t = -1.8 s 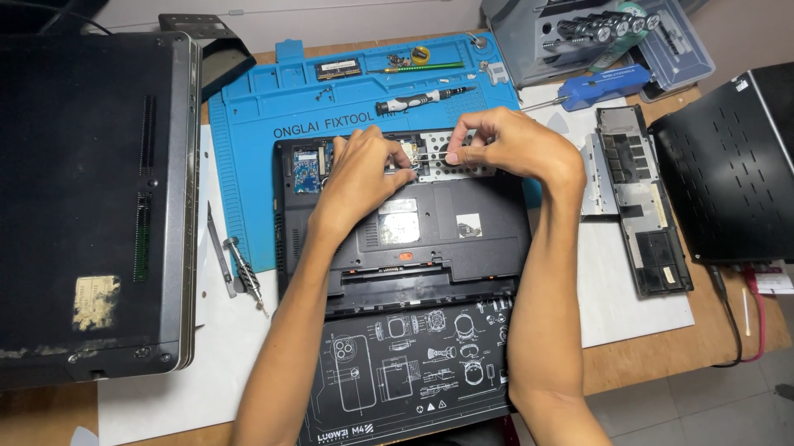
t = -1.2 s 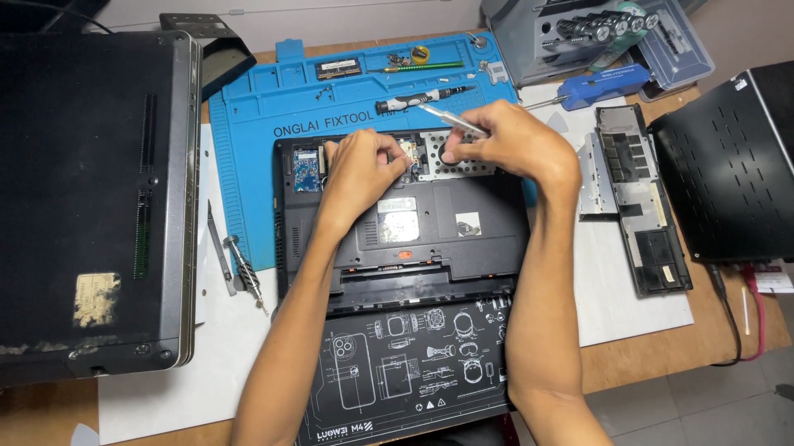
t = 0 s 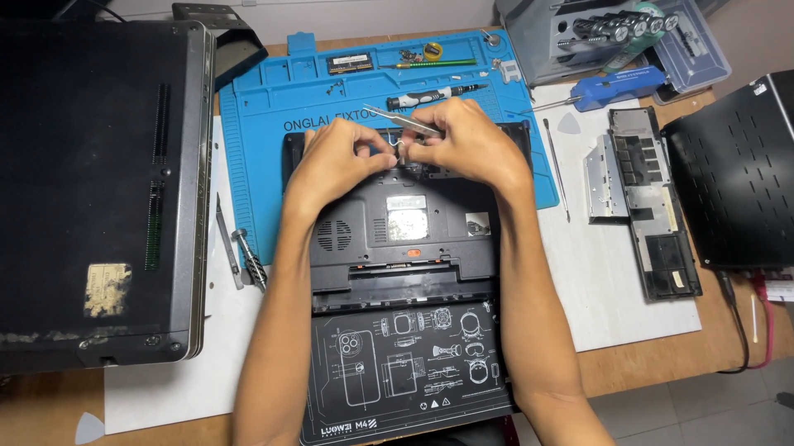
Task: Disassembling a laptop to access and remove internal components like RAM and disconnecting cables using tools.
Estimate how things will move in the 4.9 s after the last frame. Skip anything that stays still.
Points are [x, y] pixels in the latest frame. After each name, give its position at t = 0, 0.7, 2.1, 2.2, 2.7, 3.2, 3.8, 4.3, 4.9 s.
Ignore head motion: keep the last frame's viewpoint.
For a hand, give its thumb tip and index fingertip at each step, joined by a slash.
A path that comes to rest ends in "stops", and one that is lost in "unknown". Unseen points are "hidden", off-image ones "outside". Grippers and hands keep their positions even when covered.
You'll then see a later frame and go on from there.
metal tweezers: [404, 121] [385, 120] [380, 105] [380, 102] [381, 94] [425, 108] [474, 134] [505, 110] [557, 163]
thin white antenna cable: [397, 149] [387, 148] [373, 143] [372, 137] [367, 130] [306, 117] [389, 154] stops
left hand: [390, 164]/[391, 161] [383, 170]/[388, 171] [360, 175]/[357, 176] [360, 164]/[352, 171] [337, 170]/[324, 183] [313, 121]/[304, 135] [362, 126]/[350, 138] [355, 127]/[346, 136] [352, 128]/[341, 137]
right hand: [406, 157]/[415, 158] [393, 152]/[404, 153] [381, 134]/[387, 133] [384, 125]/[394, 132] [383, 112]/[398, 122] [433, 118]/[440, 115] [478, 148]/[471, 142] [508, 131]/[507, 123] [546, 153]/[550, 150]

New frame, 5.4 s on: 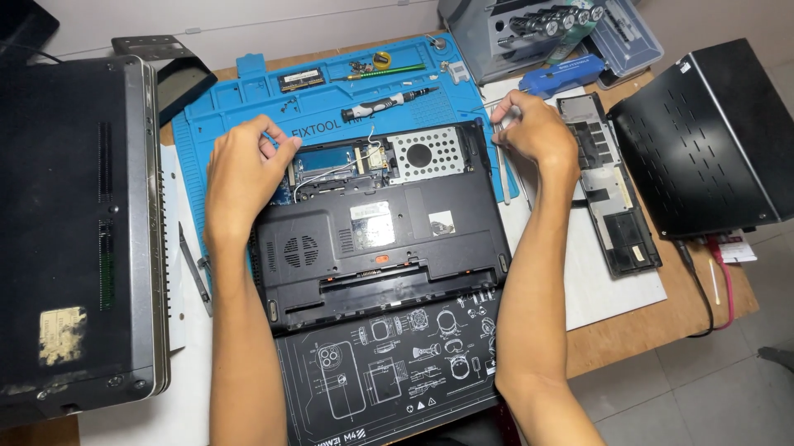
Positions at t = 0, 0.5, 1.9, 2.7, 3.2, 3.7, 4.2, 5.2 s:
thin white antenna cable: [339, 168] [339, 168] [339, 168] [339, 168] [339, 168] [339, 168] [361, 160] [358, 165]
black screwdriver with blue cap: hidden hidden [496, 182] [498, 191] [499, 194] [506, 202] [523, 83] [412, 72]
left hand: [297, 146]/[287, 153] [299, 147]/[288, 153] [297, 146]/[289, 152] [304, 151]/[294, 155] [343, 162]/[334, 161] [349, 167]/[340, 164] [352, 173]/[340, 169] [328, 170]/[354, 158]
right hand: [499, 141]/[495, 124] [487, 131]/[481, 127] [495, 162]/[493, 153] [500, 171]/[491, 166] [512, 204]/[508, 176] [510, 222]/[514, 196] [508, 102]/[513, 97] [412, 50]/[421, 43]

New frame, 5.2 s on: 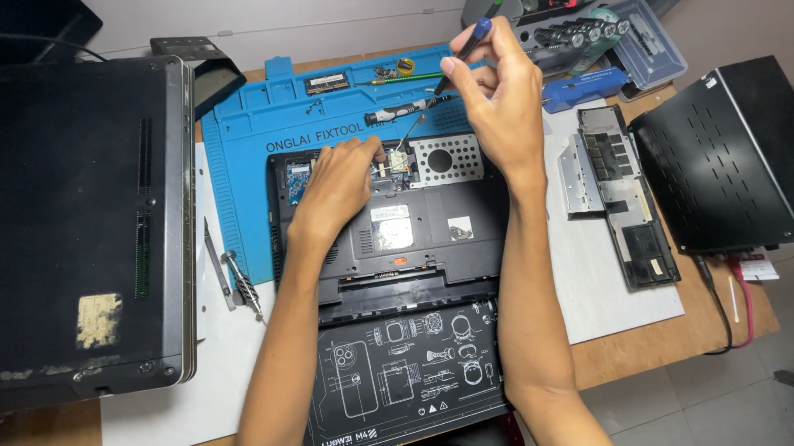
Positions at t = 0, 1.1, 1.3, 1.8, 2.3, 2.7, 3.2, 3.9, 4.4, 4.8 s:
thin white antenna cable: [383, 167] [388, 194] [394, 193] [370, 187] stops
black screwdriver with blue cap: [447, 79] [431, 81] [420, 80] [425, 85] [425, 77] [425, 80] [419, 85] [429, 86] [421, 83] [442, 51]
left hand: [353, 172]/[379, 161] [378, 228]/[381, 236] [379, 239]/[392, 243] [399, 120]/[411, 101] [436, 91]/[407, 91] [423, 96]/[412, 94] [433, 115]/[427, 104] [437, 112]/[442, 64] [431, 129]/[407, 108] [333, 99]/[342, 98]
right hand: [449, 58]/[458, 51] [424, 73]/[445, 37] [406, 75]/[437, 38] [426, 62]/[442, 46] [411, 69]/[440, 43] [410, 63]/[441, 46] [422, 61]/[431, 40] [419, 66]/[447, 45] [421, 68]/[437, 36] [468, 26]/outside

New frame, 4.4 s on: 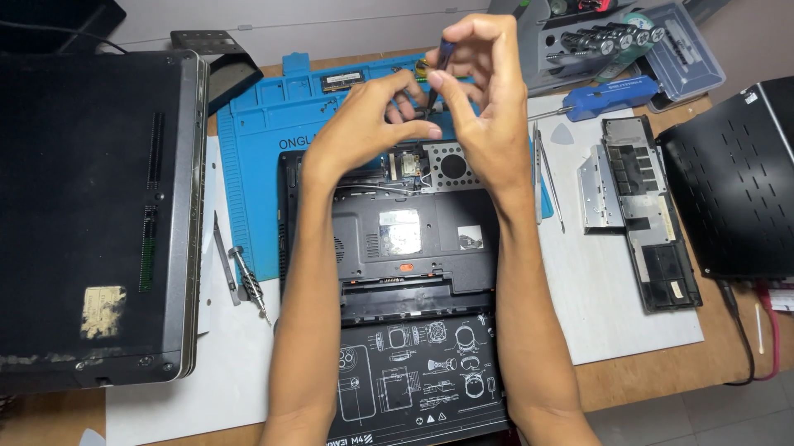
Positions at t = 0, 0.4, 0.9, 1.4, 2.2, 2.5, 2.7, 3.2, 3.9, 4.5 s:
black screwdriver with blue cap: [434, 89] [457, 57] [442, 64] [452, 63] [436, 70] [352, 106] [326, 114] [299, 106] stops
left hand: [444, 136]/[420, 112] [345, 100]/[355, 99] [351, 129]/[357, 127] [307, 107]/[332, 118] [294, 115]/[304, 106] [338, 135]/[349, 109] [344, 128]/[349, 126] [309, 113]/[324, 98] [301, 114]/[324, 94] [312, 115]/[316, 120]
right hand: [435, 73]/[453, 41] [487, 32]/outside [479, 37]/[539, 6] [485, 37]/[542, 8] [468, 44]/[520, 17] [360, 90]/[389, 65] [328, 112]/[335, 88] [365, 90]/[353, 53] [398, 73]/[397, 39] [346, 110]/[329, 72]

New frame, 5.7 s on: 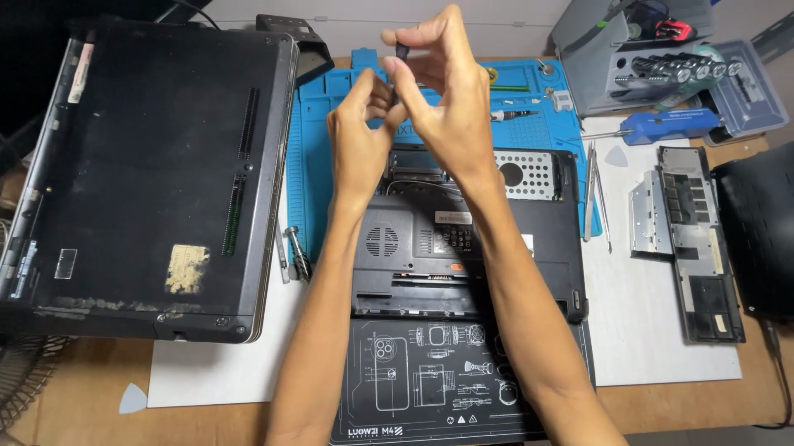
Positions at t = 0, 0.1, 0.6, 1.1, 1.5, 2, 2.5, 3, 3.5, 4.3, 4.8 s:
black screwdriver with blue cap: [396, 87] [404, 94] [403, 86] [400, 87] [403, 87] [401, 93] [400, 94] [410, 79] [427, 58] [433, 55] [413, 105]
left hand: [409, 99]/[394, 103] [423, 105]/[411, 84] [410, 99]/[415, 100] [409, 102]/[397, 109] [410, 104]/[405, 112] [415, 107]/[393, 115] [410, 107]/[392, 112] [376, 89]/[397, 104] [372, 119]/[390, 93] [364, 128]/[378, 80] [391, 99]/[412, 88]
right hand: [389, 61]/[403, 45] [391, 57]/[418, 47] [403, 63]/[413, 45] [394, 73]/[413, 44] [397, 71]/[413, 45] [396, 72]/[410, 48] [395, 73]/[412, 45] [420, 56]/[428, 18] [445, 33]/[464, 3] [447, 34]/[468, 6] [412, 79]/[430, 44]

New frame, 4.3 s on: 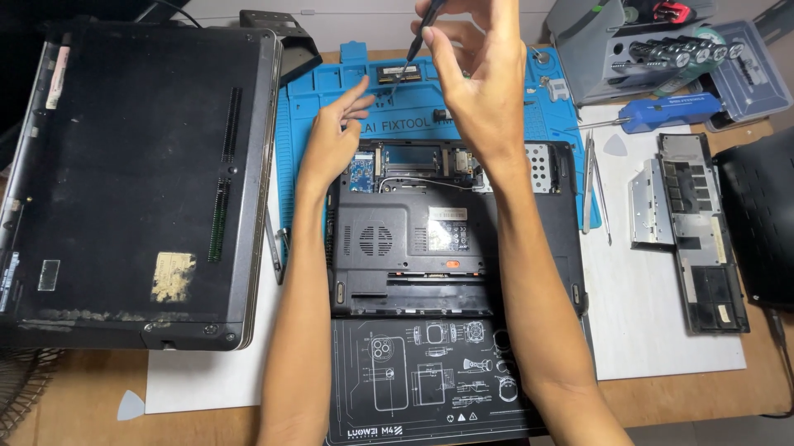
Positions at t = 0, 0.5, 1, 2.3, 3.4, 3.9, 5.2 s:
black screwdriver with blue cap: [414, 48] [395, 102] [385, 115] [410, 81] [658, 93] [649, 95] [320, 97]
left hand: [352, 125]/[364, 75] [375, 95]/[396, 83] [384, 104]/[399, 111] [359, 89]/[384, 81] [393, 119]/[404, 117] [392, 121]/[401, 120] [314, 138]/[341, 115]
right hand: [428, 25]/outside [393, 74]/[409, 36] [374, 97]/[393, 64] [421, 41]/outside [697, 62]/[732, 44] [654, 72]/[717, 43] [319, 78]/[326, 40]

